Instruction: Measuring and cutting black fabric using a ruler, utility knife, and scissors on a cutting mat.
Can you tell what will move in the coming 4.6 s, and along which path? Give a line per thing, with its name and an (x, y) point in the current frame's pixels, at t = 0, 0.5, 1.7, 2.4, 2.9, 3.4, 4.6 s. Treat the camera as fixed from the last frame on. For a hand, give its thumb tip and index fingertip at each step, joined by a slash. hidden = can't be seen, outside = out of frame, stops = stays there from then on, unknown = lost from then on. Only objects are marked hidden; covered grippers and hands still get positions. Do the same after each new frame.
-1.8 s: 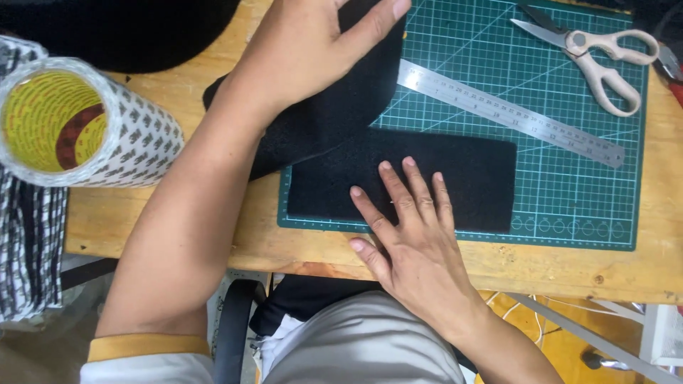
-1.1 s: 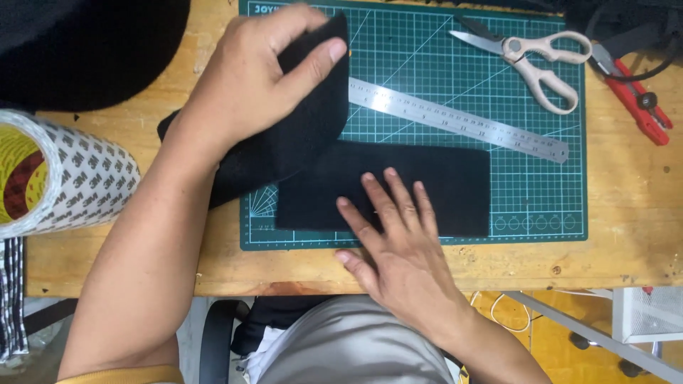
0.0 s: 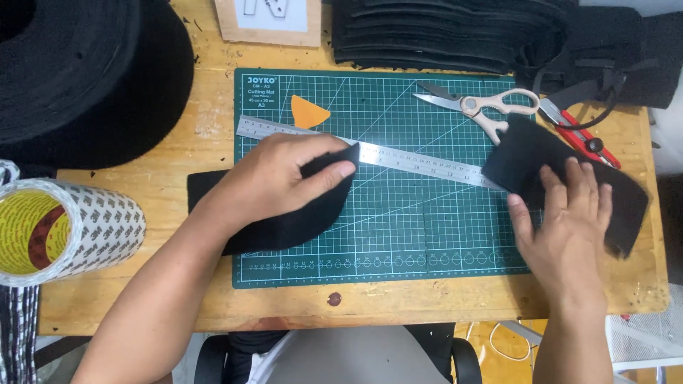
black fabric strip: (275, 213) (326, 217) (333, 211) stops
black fabric strip: (566, 183) (543, 203) stops
red utility knife: (579, 134) (579, 134) (579, 134) (579, 134) (581, 129) (618, 120) (397, 95)
left hand: (349, 172)/(351, 163) (355, 193)/(355, 151) (268, 175)/(261, 166) (274, 179)/(260, 177) (277, 177)/(268, 169) (273, 178)/(275, 163) (276, 175)/(264, 179)
right hand: (514, 201)/(546, 170) (400, 186)/(410, 184) (427, 178)/(426, 150) (534, 174)/(548, 146) (589, 155)/(598, 125) (579, 142)/(580, 106) (458, 249)/(473, 216)

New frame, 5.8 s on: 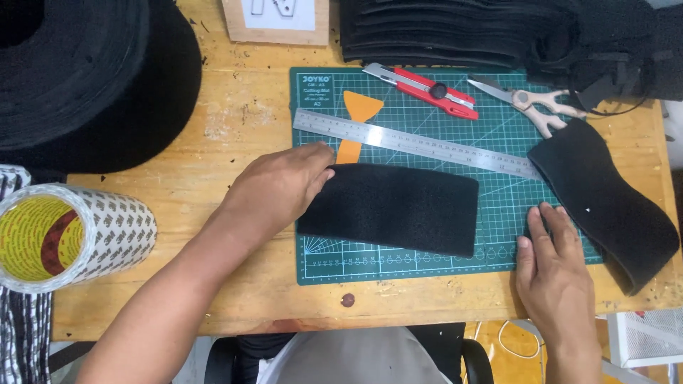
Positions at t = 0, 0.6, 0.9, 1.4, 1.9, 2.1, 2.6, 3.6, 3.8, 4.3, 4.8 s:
black fabric strip: (388, 209) (410, 222) (396, 214) (372, 219) (365, 228) (368, 230) (383, 230) (375, 209) (378, 195) (373, 190) (374, 182)
steel ruler: (418, 145) (418, 145) (422, 129) (440, 113) stops
orange plastic scraper: (359, 114) (359, 114) (371, 96) (384, 80) stops
green cutting mat: (440, 171) (450, 164) (451, 163) (451, 163) (451, 163) (451, 163) (468, 165) stops
left hand: (329, 172)/(321, 174) (355, 191)/(364, 180) (338, 169)/(341, 163) (339, 146)/(339, 127) (342, 180)/(350, 147) (344, 193)/(352, 150) (361, 193)/(369, 152) (360, 197)/(363, 146) (364, 189)/(364, 135) (361, 177)/(364, 128) (359, 167)/(360, 122)
right hand: (525, 242)/(533, 212) (500, 209)/(503, 176) (466, 180)/(470, 145) (414, 249)/(411, 211) (404, 249)/(409, 205) (445, 230)/(463, 183) (471, 234)/(486, 183) (386, 194)/(384, 151) (389, 183)/(387, 139) (368, 234)/(361, 174) (369, 227)/(360, 196)

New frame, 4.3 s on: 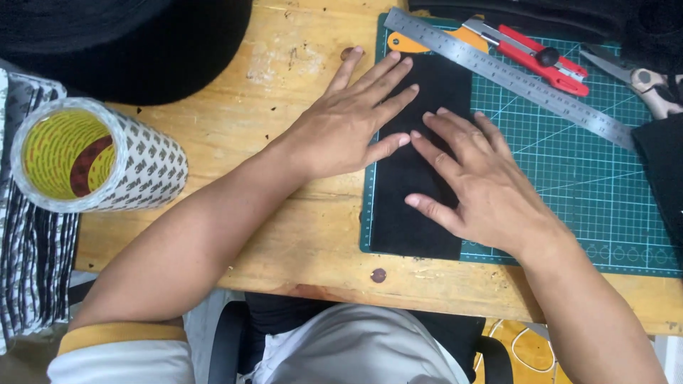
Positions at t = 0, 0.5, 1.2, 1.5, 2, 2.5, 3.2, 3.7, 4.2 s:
left hand: (409, 141)/(419, 87) (408, 130)/(415, 79) (408, 126)/(414, 75) (407, 128)/(414, 76) (408, 128)/(414, 70) (375, 109)/(404, 73) (398, 134)/(393, 79) (398, 132)/(402, 84) (397, 133)/(402, 84)
right hand: (410, 204)/(411, 135) (410, 197)/(406, 161) (394, 227)/(386, 182) (394, 230)/(378, 198) (395, 233)/(380, 202) stops

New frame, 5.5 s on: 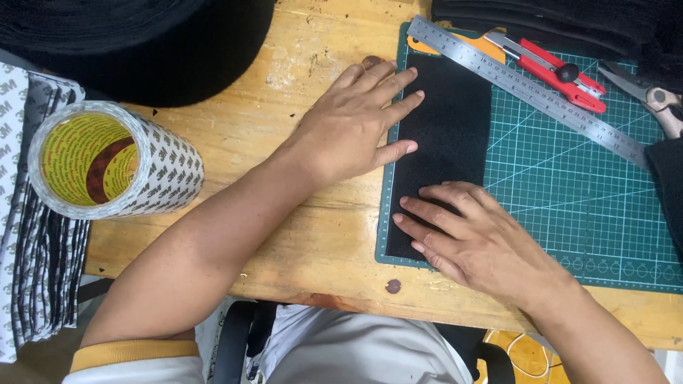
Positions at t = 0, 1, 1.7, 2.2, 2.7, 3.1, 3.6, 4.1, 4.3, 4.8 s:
left hand: (415, 146)/(421, 95) (414, 133)/(420, 91) (417, 155)/(421, 91) (416, 156)/(420, 90) (417, 155)/(419, 91) (419, 155)/(420, 91) (425, 161)/(420, 89) (424, 161)/(422, 90) (422, 161)/(421, 89) (428, 167)/(429, 91)
right hand: (413, 247)/(394, 218) (416, 248)/(397, 224) (415, 250)/(396, 223) (416, 250)/(396, 223) (414, 248)/(396, 223) (416, 249)/(397, 225) (416, 251)/(395, 226) (446, 241)/(405, 224) (438, 243)/(408, 225) (433, 268)/(405, 226)

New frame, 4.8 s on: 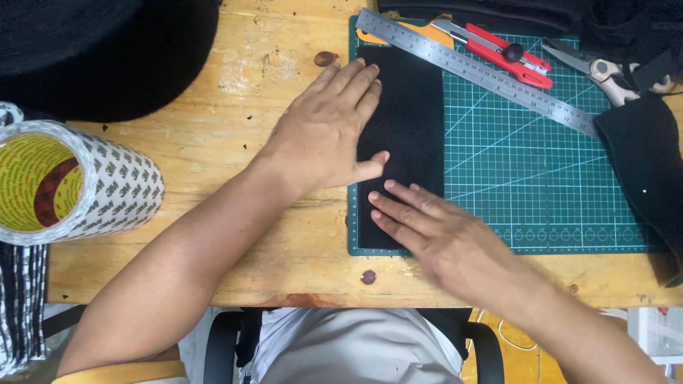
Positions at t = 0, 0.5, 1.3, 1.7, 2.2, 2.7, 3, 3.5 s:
left hand: (390, 157)/(382, 82) (408, 157)/(400, 92) (405, 154)/(400, 89) (404, 157)/(402, 87) stops
right hand: (404, 255)/(372, 217) (365, 280)/(369, 212) (363, 283)/(373, 214) (366, 280)/(366, 217) (366, 284)/(354, 229) stops

